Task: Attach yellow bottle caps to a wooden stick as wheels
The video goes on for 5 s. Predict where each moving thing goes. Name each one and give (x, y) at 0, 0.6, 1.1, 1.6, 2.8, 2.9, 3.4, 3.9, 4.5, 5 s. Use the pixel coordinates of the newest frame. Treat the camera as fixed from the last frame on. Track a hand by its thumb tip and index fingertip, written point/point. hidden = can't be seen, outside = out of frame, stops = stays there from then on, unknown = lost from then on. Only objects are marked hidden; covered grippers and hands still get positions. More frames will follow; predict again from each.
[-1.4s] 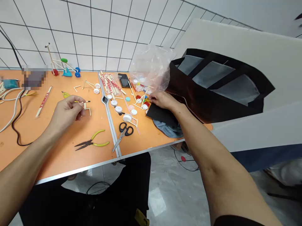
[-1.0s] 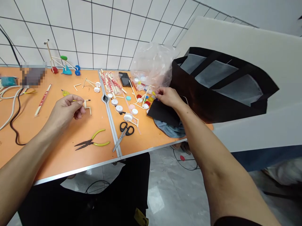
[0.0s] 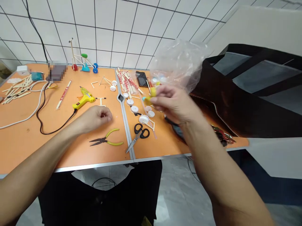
yellow bottle cap: (147, 100) (114, 104) (111, 106) (103, 98) (107, 103) (107, 103) (104, 100) hidden hidden (105, 105)
yellow bottle cap: (153, 92) (116, 95) (113, 97) (112, 98) (111, 105) (110, 105) (110, 103) (108, 103) (108, 107) (110, 102)
short wooden stick: (97, 110) (99, 124) stops
left hand: (109, 120)/(109, 122) (109, 112)/(109, 106) (120, 110)/(109, 104) (108, 99)/(101, 97) (112, 105)/(105, 100) (113, 105)/(106, 100) (109, 100)/(101, 97) (109, 106)/(106, 104) (105, 105)/(108, 110) (109, 98)/(107, 101)
right hand: (145, 99)/(155, 96) (113, 102)/(118, 98) (112, 101)/(114, 100) (108, 104)/(116, 101) (108, 107)/(104, 104) (108, 107)/(105, 104) (107, 106)/(105, 100) (110, 106)/(103, 102) (109, 108)/(103, 105) (111, 104)/(105, 101)

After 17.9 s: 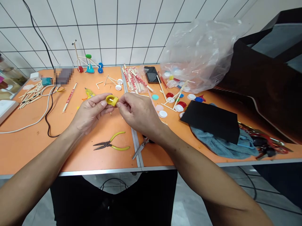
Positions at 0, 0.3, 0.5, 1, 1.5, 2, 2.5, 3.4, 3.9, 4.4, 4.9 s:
left hand: (112, 100)/(110, 95) (112, 99)/(110, 96) (112, 99)/(106, 99) (112, 100)/(103, 99) (114, 100)/(104, 100) (112, 99)/(106, 100) (113, 100)/(106, 99) (113, 101)/(107, 96) (114, 104)/(110, 96) (118, 108)/(114, 100) (120, 108)/(113, 102)
right hand: (119, 102)/(119, 108) (119, 102)/(119, 108) (119, 103)/(119, 108) (117, 102)/(117, 108) (117, 102)/(117, 107) (117, 103)/(118, 108) (118, 102)/(118, 107) (115, 100)/(116, 102) (116, 102)/(113, 99) (115, 103)/(114, 106) (114, 103)/(114, 106)

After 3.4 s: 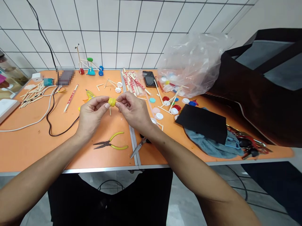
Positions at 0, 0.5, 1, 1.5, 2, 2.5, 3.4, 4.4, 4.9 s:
yellow bottle cap: (110, 101) (111, 102) (111, 105) (109, 105) (109, 105) (110, 108) (108, 105) (109, 105) (109, 107)
short wooden stick: (112, 102) (113, 102) (115, 106) stops
left hand: (113, 102)/(108, 98) (114, 105)/(111, 98) (119, 109)/(115, 102) (120, 109)/(113, 103) (120, 110)/(113, 103) (120, 114)/(115, 105) (119, 111)/(112, 103) (119, 111)/(113, 103) (120, 112)/(114, 105)
right hand: (115, 102)/(116, 104) (116, 103)/(113, 101) (116, 105)/(115, 107) (114, 105)/(114, 107) (111, 109)/(107, 104) (111, 111)/(109, 108) (115, 104)/(114, 109) (115, 104)/(116, 107) (116, 106)/(116, 110)

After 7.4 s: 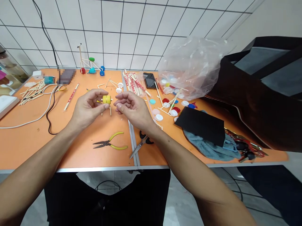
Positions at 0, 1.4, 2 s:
yellow bottle cap: (105, 99) (113, 101) (111, 103)
yellow bottle cap: (109, 99) (117, 101) (114, 103)
short wooden stick: (107, 100) (115, 101) (112, 103)
left hand: (114, 106)/(107, 94) (115, 106)/(109, 100) (116, 108)/(113, 100)
right hand: (113, 104)/(115, 98) (115, 99)/(119, 104) (112, 101)/(117, 106)

